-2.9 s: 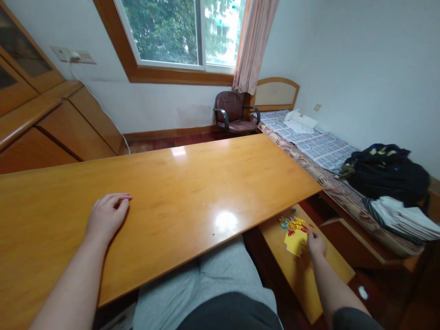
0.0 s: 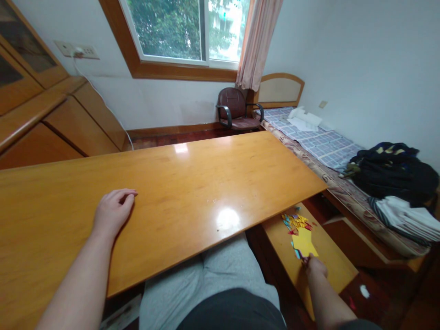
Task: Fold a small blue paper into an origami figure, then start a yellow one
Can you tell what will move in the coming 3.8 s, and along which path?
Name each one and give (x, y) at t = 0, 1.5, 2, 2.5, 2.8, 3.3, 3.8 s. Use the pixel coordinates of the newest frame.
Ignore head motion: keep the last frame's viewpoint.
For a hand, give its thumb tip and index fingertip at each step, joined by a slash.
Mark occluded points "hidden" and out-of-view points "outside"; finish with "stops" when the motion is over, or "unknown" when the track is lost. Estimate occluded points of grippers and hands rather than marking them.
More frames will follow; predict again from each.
yellow square paper: hidden (328, 246) (327, 191) (269, 177) (241, 177) (179, 192) (108, 209)
left hand: (132, 196)/(136, 195) (133, 196)/(136, 195) (133, 196)/(137, 196) (133, 196)/(137, 196) (135, 195)/(139, 195) (158, 193)/(160, 184) (101, 209)/(92, 195)

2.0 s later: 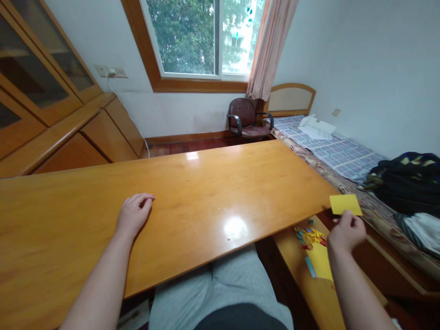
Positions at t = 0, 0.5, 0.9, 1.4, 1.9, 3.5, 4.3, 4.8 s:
yellow square paper: (345, 204) (281, 187) (254, 186) (195, 199) (129, 211) hidden hidden hidden
left hand: (151, 200)/(154, 200) (151, 200)/(154, 200) (153, 200)/(156, 199) (174, 199)/(176, 190) (123, 211)/(117, 197) unknown
right hand: (347, 213)/(343, 217) (287, 192)/(285, 198) (262, 194)/(260, 196) (208, 203)/(203, 204) (194, 213)/(189, 211) outside unknown

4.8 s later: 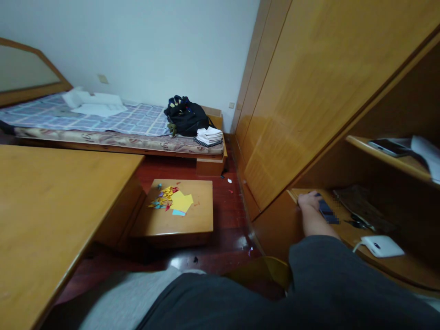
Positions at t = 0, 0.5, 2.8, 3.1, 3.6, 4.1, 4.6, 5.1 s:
right hand: (302, 194)/(312, 194) (213, 185)/(210, 183) unknown

